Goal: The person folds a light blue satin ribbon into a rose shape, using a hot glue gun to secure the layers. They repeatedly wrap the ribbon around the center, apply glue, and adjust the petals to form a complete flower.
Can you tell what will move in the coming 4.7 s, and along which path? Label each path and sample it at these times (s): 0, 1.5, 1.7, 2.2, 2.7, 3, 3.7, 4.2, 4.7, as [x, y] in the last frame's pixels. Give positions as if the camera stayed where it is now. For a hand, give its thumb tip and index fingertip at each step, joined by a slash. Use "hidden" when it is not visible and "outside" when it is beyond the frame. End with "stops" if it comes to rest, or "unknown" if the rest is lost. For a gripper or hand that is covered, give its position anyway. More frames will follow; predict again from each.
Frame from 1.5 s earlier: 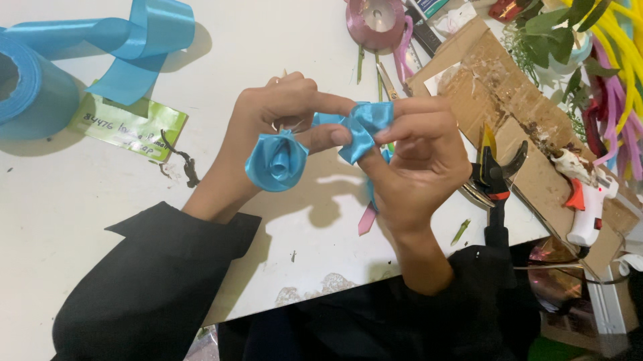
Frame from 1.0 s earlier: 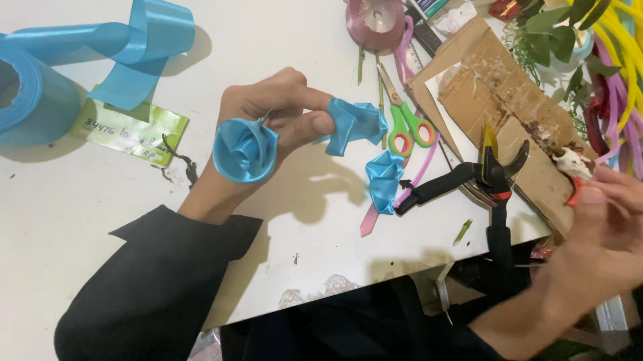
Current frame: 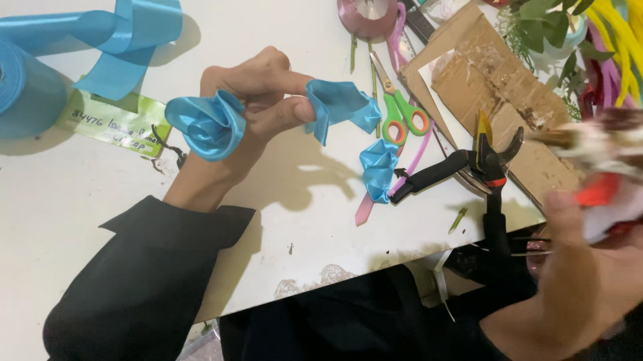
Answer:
blue ribbon rose on a stick: [208, 125] [206, 130] [206, 131] [207, 131] [195, 125] [201, 127] [248, 150] [270, 147] [268, 143]
folded blue ribbon petal: [331, 106] [325, 106] [325, 106] [328, 107] [322, 110] [332, 111] [348, 102] [350, 103] [342, 104]
white hot glue gun with orange trigger: [608, 165] [489, 128] [488, 131] [511, 144] [615, 173] [592, 171] [589, 180] stops
left hand: [316, 106]/[322, 91] [316, 110]/[325, 88] [317, 110]/[326, 91] [318, 110]/[319, 94] [315, 108]/[312, 98] [324, 106]/[314, 98] [343, 108]/[332, 100] [342, 105]/[334, 95] [333, 92]/[324, 94]
right hand: [558, 185]/[622, 179] [446, 143]/[513, 123] [446, 146]/[499, 134] [455, 146]/[533, 131] [583, 188]/[610, 207] [573, 174]/[587, 198] [352, 107]/[359, 103] [355, 98]/[363, 98] [339, 103]/[351, 103]

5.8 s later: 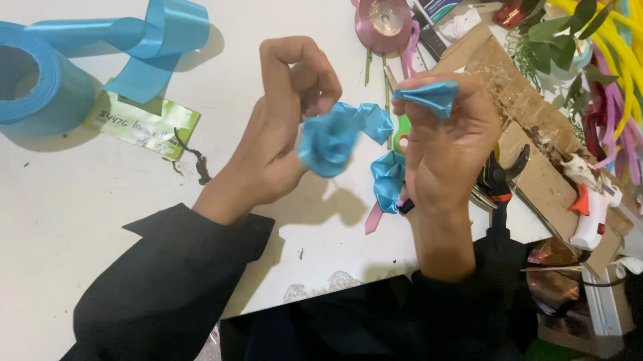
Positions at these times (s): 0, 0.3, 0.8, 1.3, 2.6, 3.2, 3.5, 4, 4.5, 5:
blue ribbon rose on a stick: [328, 143] [338, 101] [337, 121] [357, 101] [367, 115] [370, 114] [369, 114] [362, 114] [363, 123] [361, 136]
folded blue ribbon petal: [430, 97] [417, 100] [379, 130] [402, 114] [394, 120] [400, 117] [399, 114] [393, 110] [387, 116] [384, 125]
left hand: [329, 122]/[325, 75] [319, 105]/[323, 87] [317, 92]/[317, 104] [326, 76]/[326, 104] [337, 83]/[338, 110] [334, 82]/[337, 108] [333, 84]/[346, 95] [329, 90]/[360, 79] [320, 94]/[352, 99] [319, 96]/[361, 90]
right hand: [405, 101]/[422, 90] [394, 105]/[413, 93] [374, 132]/[393, 116] [389, 119]/[408, 104] [370, 122]/[388, 108] [375, 118]/[382, 112] [374, 123]/[379, 111] [368, 120]/[383, 110] [358, 127]/[372, 114] [366, 150]/[375, 124]

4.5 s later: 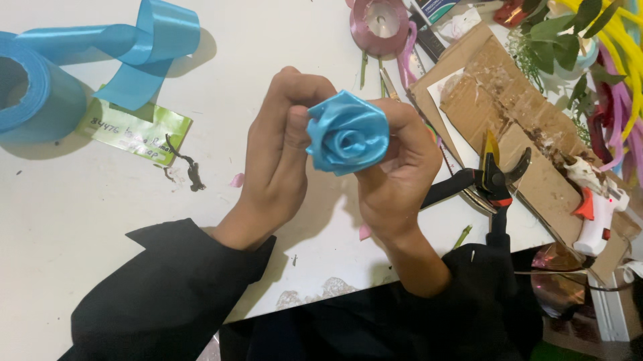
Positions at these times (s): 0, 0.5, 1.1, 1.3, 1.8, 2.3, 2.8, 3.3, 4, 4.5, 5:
blue ribbon rose on a stick: [347, 135] [344, 149] [359, 141] [354, 145] [356, 142] [364, 139] [341, 131] [310, 109] [274, 178] [309, 151] [323, 160]
folded blue ribbon petal: [374, 126] [369, 137] [392, 133] [382, 138] [386, 137] [397, 134] [391, 119] [383, 116] [381, 109] [370, 140] [353, 151]
left hand: [295, 110]/[336, 110] [293, 112]/[344, 102] [304, 122]/[327, 134] [306, 125]/[326, 138] [310, 123]/[335, 116] [319, 121]/[339, 113] [300, 108]/[335, 107] [275, 95]/[320, 102] [238, 122]/[326, 88] [265, 105]/[332, 77] [273, 110]/[340, 85]
right hand: [343, 139]/[359, 124] [349, 164]/[361, 135] [367, 148]/[377, 138] [364, 150]/[366, 133] [366, 162]/[365, 127] [346, 157]/[380, 115] [360, 144]/[389, 112] [377, 125]/[380, 112] [381, 122]/[389, 114] [364, 148]/[370, 140] [340, 163]/[349, 152]

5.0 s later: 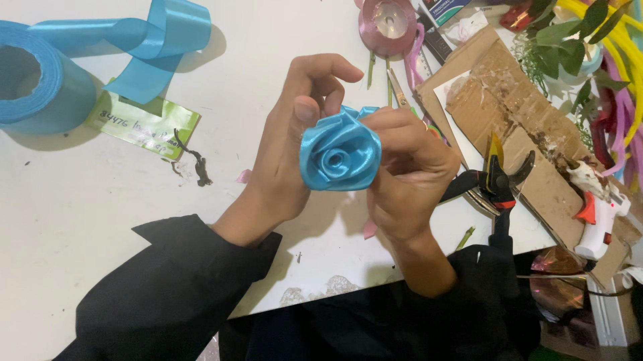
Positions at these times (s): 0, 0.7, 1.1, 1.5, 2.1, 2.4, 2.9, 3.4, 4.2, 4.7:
blue ribbon rose on a stick: [339, 154] [349, 150] [352, 144] [350, 148] [349, 149] [352, 151] [394, 124] [402, 120] stops
left hand: [298, 102]/[356, 81] [309, 109]/[348, 117] [323, 98]/[344, 111] [316, 87]/[349, 93] [325, 89]/[358, 94] [306, 96]/[355, 86] [363, 140]/[363, 91] [367, 139]/[363, 106] [367, 133]/[368, 106] [364, 125]/[367, 112]
right hand: [354, 158]/[363, 148] [350, 155]/[370, 142] [354, 142]/[365, 118] [352, 150]/[355, 132] [348, 148]/[366, 134] [346, 150]/[365, 133] [371, 137]/[391, 112] [391, 136]/[405, 112] [377, 134]/[404, 116] [385, 131]/[406, 121]

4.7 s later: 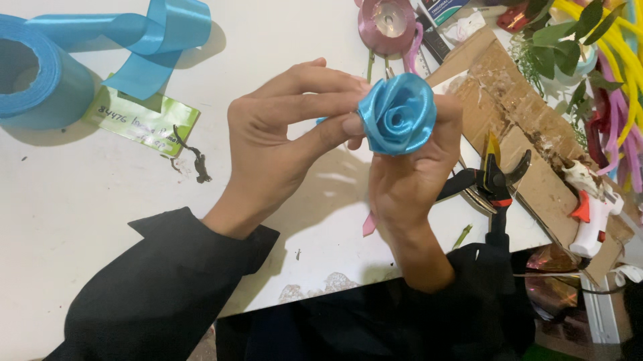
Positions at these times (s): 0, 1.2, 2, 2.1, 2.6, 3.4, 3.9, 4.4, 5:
blue ribbon rose on a stick: [397, 115] [406, 133] [392, 108] [403, 120] [396, 120] [394, 115] [388, 116] [387, 117] [379, 121]
left hand: [363, 123]/[365, 110] [372, 135]/[376, 116] [357, 117]/[356, 105] [365, 125]/[363, 109] [360, 139]/[364, 112] [352, 122]/[354, 117] [343, 114]/[356, 110] [348, 122]/[356, 102] [344, 114]/[351, 112]
right hand: [383, 128]/[404, 119] [398, 161]/[424, 148] [339, 127]/[354, 126] [341, 124]/[357, 109] [343, 136]/[355, 118] [341, 126]/[353, 119] [331, 122]/[349, 102] [334, 129]/[354, 133] [387, 127]/[372, 143]

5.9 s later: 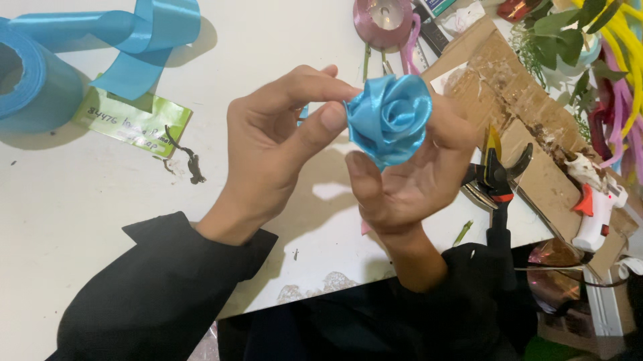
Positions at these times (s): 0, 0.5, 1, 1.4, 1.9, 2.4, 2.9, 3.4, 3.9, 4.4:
blue ribbon rose on a stick: [389, 119] [390, 145] [393, 142] [392, 142] [392, 134] [384, 121] [413, 116] [404, 114] [404, 115] [415, 112]
left hand: [342, 110]/[355, 102] [352, 118]/[367, 115] [352, 123]/[365, 116] [354, 122]/[365, 114] [350, 120]/[362, 108] [344, 113]/[352, 97] [364, 116]/[375, 83] [362, 117]/[367, 92] [361, 115]/[364, 103] [369, 122]/[368, 78]
right hand: [356, 155]/[418, 107] [349, 181]/[466, 140] [363, 176]/[474, 132] [364, 176]/[486, 136] [391, 181]/[502, 140] [340, 135]/[384, 121] [371, 130]/[414, 114] [382, 136]/[425, 115] [373, 138]/[426, 123] [390, 134]/[436, 123]

